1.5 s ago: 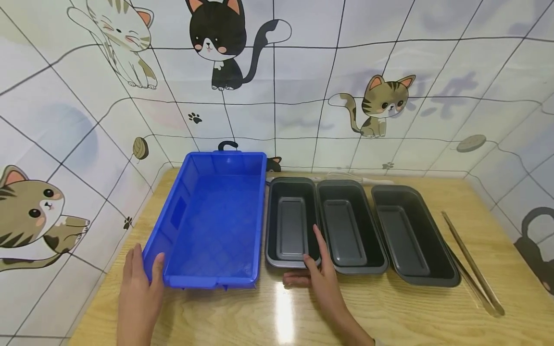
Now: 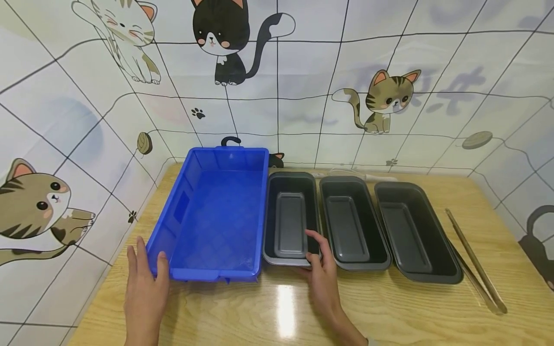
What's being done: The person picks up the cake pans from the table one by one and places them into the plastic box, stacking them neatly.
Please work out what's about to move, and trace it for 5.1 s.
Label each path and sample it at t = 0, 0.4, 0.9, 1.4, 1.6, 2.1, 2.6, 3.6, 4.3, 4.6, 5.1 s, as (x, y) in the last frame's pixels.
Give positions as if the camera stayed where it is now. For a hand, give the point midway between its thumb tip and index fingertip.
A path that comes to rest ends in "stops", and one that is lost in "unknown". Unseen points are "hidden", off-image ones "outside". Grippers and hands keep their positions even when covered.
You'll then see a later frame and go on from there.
dark rectangular cake pan: (291, 219) (296, 203) (261, 187) (235, 193) (227, 194) (219, 196) (214, 201) (210, 205) stops
right hand: (312, 243) (321, 228) (287, 208) (256, 209) (249, 209) (236, 207) (227, 213) (231, 212) (368, 256) (383, 267) (381, 248)

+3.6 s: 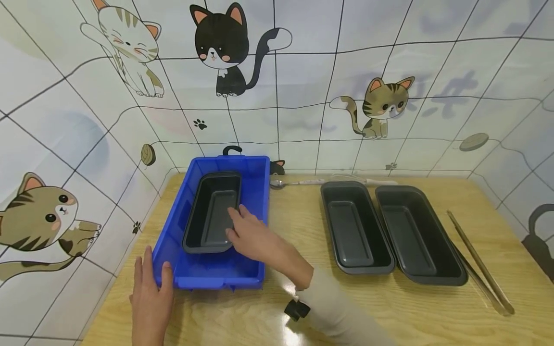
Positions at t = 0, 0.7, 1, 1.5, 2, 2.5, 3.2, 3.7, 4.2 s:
dark rectangular cake pan: (357, 228) (357, 228) (357, 228) (357, 228) (355, 228) (356, 229) (353, 227) (342, 220) (315, 213)
right hand: (234, 218) (370, 259) (386, 270) (384, 251) (379, 247) (377, 250) (375, 249) (366, 243) (343, 233)

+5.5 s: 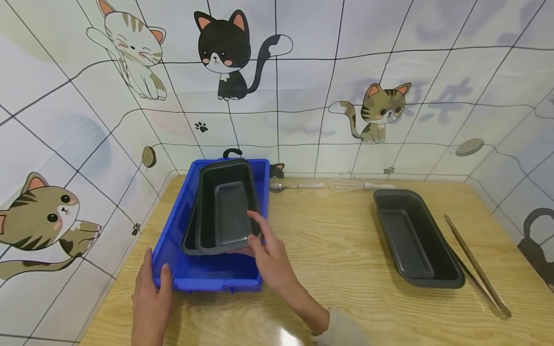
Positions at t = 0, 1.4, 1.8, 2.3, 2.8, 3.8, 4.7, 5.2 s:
dark rectangular cake pan: (228, 207) (214, 212) stops
dark rectangular cake pan: (417, 237) (417, 237) (417, 237) (417, 237) (417, 237) (417, 237) (412, 236) (409, 222)
right hand: (252, 223) (227, 229) (228, 227) (227, 233) (306, 258) (453, 260) (443, 254) (435, 243)

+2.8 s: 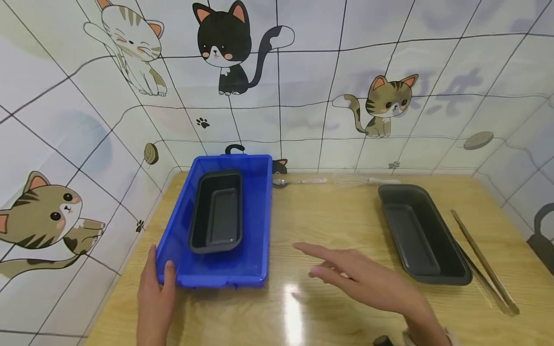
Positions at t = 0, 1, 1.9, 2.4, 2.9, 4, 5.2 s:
dark rectangular cake pan: (422, 234) (422, 234) (418, 233) (414, 219) (370, 201) (274, 191) (217, 208)
right hand: (309, 257) (460, 256) (450, 251) (442, 240) (395, 220) (299, 208) (238, 214)

